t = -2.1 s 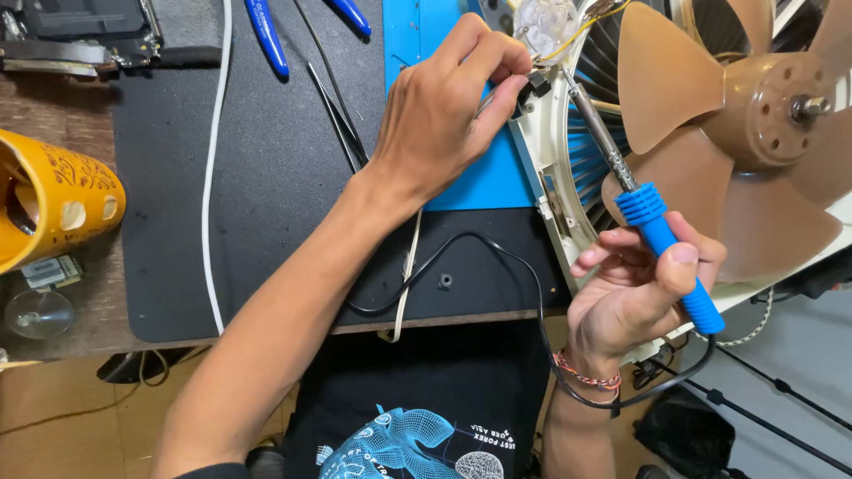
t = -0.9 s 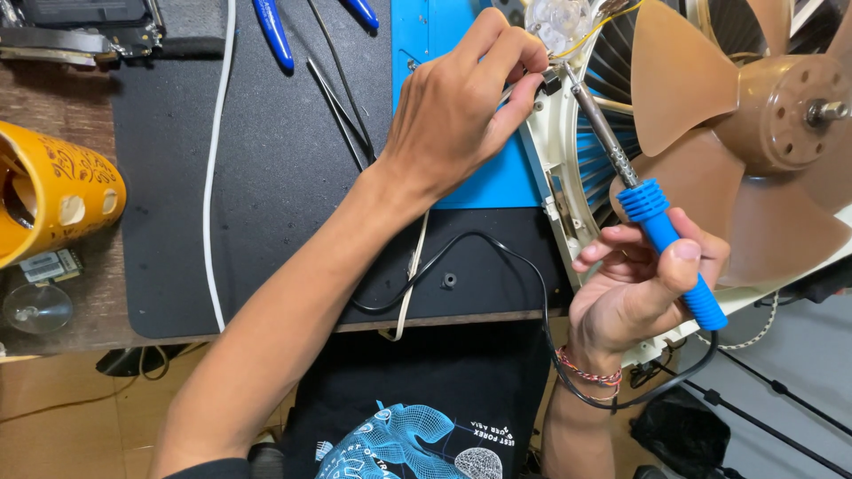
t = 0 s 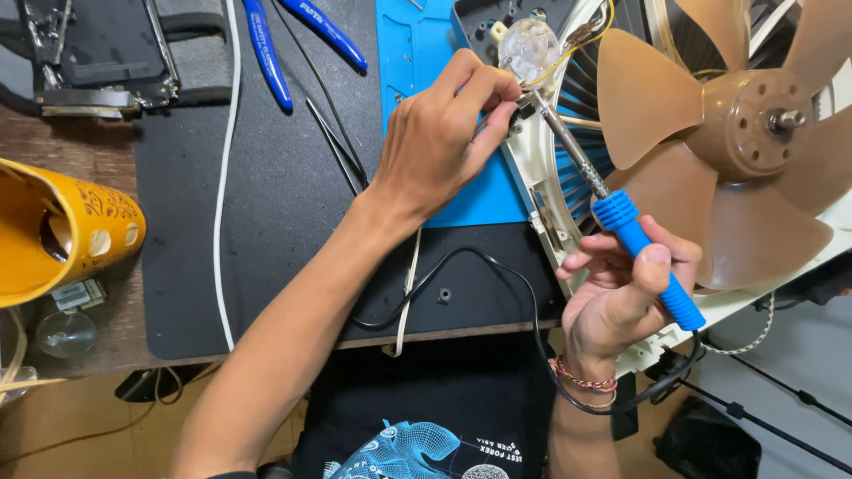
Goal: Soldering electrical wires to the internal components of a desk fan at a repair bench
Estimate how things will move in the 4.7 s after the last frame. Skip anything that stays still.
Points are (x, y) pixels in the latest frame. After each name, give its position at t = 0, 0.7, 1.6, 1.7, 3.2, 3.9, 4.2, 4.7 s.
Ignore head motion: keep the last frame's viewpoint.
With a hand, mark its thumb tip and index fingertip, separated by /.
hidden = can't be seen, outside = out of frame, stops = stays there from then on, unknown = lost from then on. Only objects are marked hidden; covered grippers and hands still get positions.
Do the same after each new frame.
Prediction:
right hand: (657, 248)/(641, 228) (656, 248)/(640, 230) (651, 249)/(640, 232) (647, 250)/(637, 233) (644, 256)/(637, 238) (631, 257)/(633, 237) stops

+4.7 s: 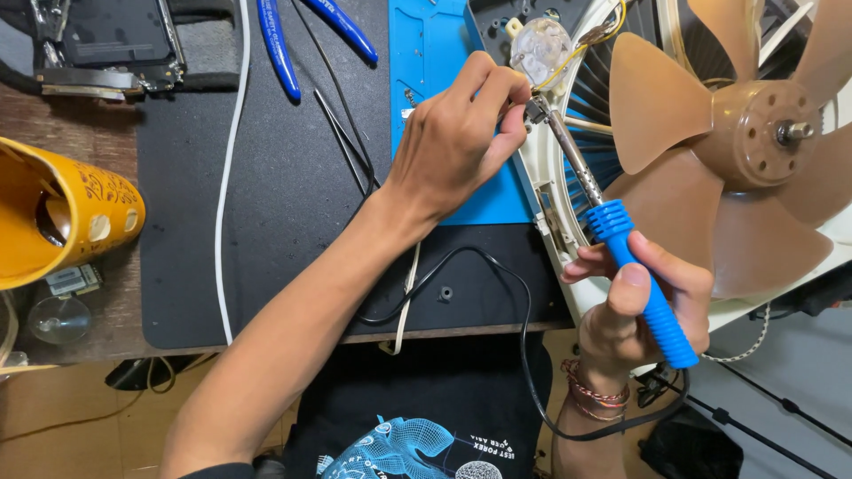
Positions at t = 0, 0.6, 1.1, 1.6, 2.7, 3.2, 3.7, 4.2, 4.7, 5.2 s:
blue-handled soldering iron: (610, 221) (612, 220) (617, 220) (621, 220) (632, 228) (635, 224) (639, 225) (637, 236) (662, 230) (658, 202)
small black switch with white and yellow wires: (535, 110) (536, 111) (539, 110) (538, 108) (536, 113) (532, 102) (532, 112) (538, 118) (527, 65) (519, 57)
left hand: (511, 103)/(513, 99) (511, 101)/(517, 100) (516, 101)/(515, 104) (519, 116)/(513, 98) (513, 105)/(521, 104) (503, 94)/(511, 87) (501, 116)/(511, 109) (502, 114)/(514, 122) (470, 57)/(493, 73) (487, 76)/(504, 67)
right hand: (637, 261)/(637, 243) (637, 262)/(640, 243) (645, 260)/(647, 243) (652, 263)/(650, 244) (668, 273)/(661, 252) (672, 269)/(665, 247) (677, 267)/(666, 248) (676, 279)/(668, 259) (704, 273)/(694, 251) (707, 240)/(694, 219)

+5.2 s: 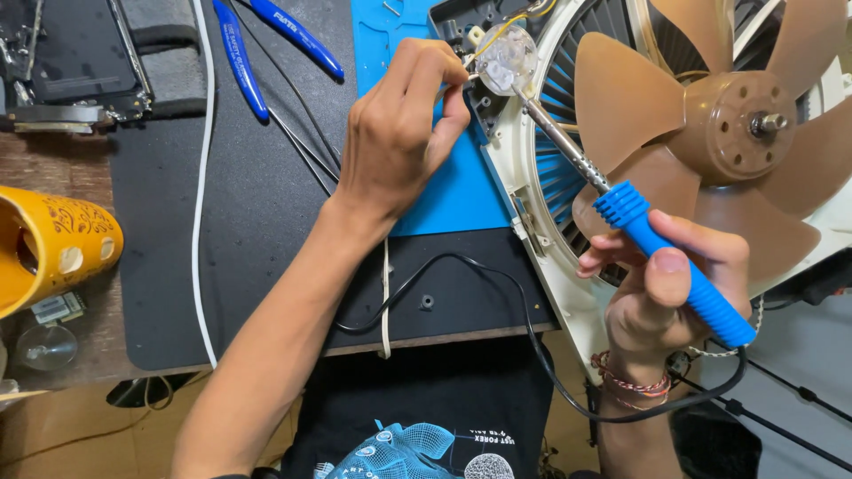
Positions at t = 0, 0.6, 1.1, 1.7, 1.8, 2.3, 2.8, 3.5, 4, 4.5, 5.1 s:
blue-handled soldering iron: (622, 206) (560, 203) (546, 206) (544, 208) (542, 208) (541, 207) (544, 209) stops
left hand: (443, 90)/(455, 81) (443, 89)/(447, 90) (445, 90)/(449, 91) (444, 91)/(451, 91) (443, 90)/(454, 88) (444, 86)/(449, 99) (446, 89)/(447, 96) (446, 93)/(447, 100) (443, 95)/(456, 92) (446, 94)/(462, 89) (451, 93)/(465, 91)
right hand: (669, 245)/(661, 221) (589, 245)/(586, 222) (572, 244)/(570, 225) (570, 247)/(567, 226) (568, 247)/(565, 225) (566, 246)/(565, 225) (571, 248)/(569, 228) (569, 250)/(568, 229) (571, 248)/(569, 232) stops

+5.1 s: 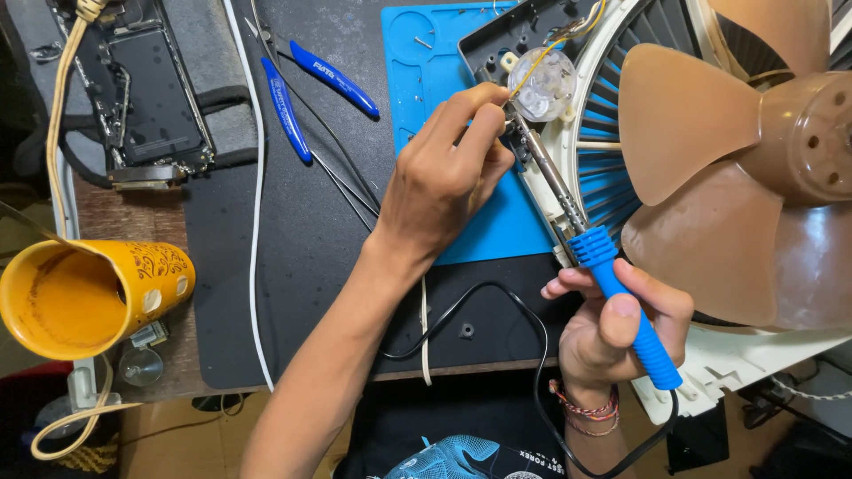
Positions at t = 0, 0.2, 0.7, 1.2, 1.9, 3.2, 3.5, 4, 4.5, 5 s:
right hand: (623, 292)/(621, 269) (623, 289)/(621, 267) (623, 289)/(619, 266) (622, 287)/(622, 263) (624, 284)/(621, 259) (642, 281)/(636, 259) (637, 279)/(629, 259) (644, 276)/(633, 255) stops

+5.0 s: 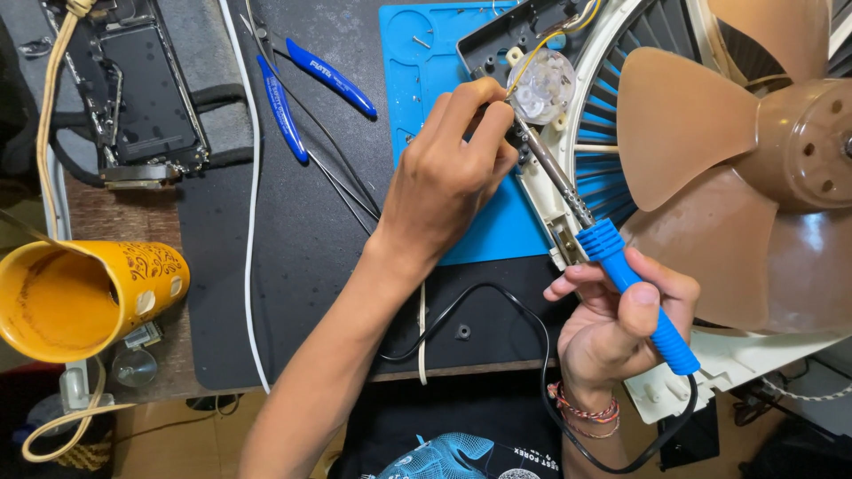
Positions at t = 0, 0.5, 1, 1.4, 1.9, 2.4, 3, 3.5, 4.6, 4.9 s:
left hand: (472, 130)/(496, 129) (471, 131)/(496, 129) (473, 130)/(498, 128) (471, 132)/(496, 129) (470, 133)/(492, 132) (477, 131)/(491, 133) (477, 129)/(486, 138) (476, 128)/(485, 136) (482, 126)/(485, 129) (485, 135)/(486, 99)

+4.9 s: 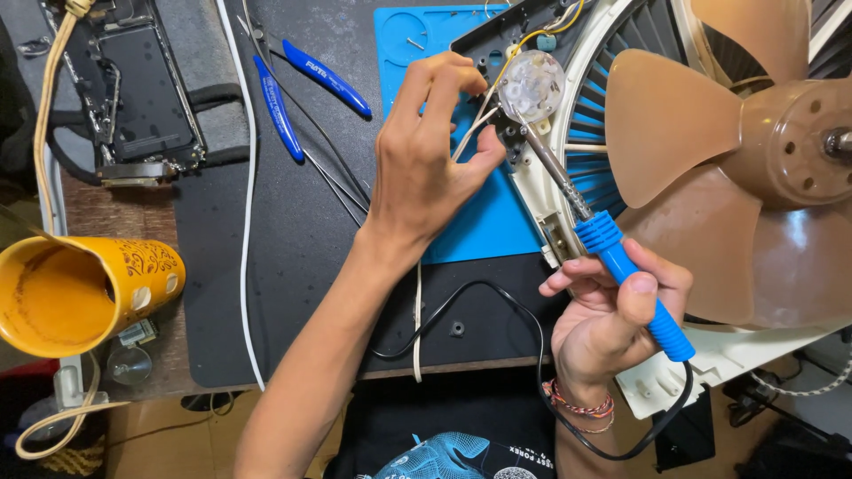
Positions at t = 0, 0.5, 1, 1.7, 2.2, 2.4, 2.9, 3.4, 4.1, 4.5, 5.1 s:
blue-handled soldering iron: (598, 233) (598, 233) (602, 233) (604, 234) (609, 237) (610, 237) (610, 241) (608, 242) (631, 274) (631, 276) (617, 268)
small black switch with white and yellow wires: (497, 112) (498, 112) (503, 116) (503, 112) (504, 108) (506, 107) (505, 106) (512, 129) (528, 155) (525, 151) (522, 149)
left hand: (478, 131)/(478, 95) (477, 121)/(473, 88) (486, 120)/(472, 98) (488, 108)/(469, 91) (485, 103)/(472, 92) (485, 102)/(478, 96) (485, 105)/(474, 106) (493, 125)/(492, 120) (509, 172)/(518, 173) (499, 156)/(517, 151) (501, 151)/(506, 148)
right hand: (643, 273)/(628, 249) (644, 272)/(626, 247) (646, 277)/(631, 250) (652, 280)/(637, 251) (659, 289)/(639, 257) (661, 289)/(641, 258) (661, 292)/(641, 260) (661, 291)/(637, 263) (685, 331)/(664, 294) (682, 331)/(665, 295) (667, 317)/(652, 286)

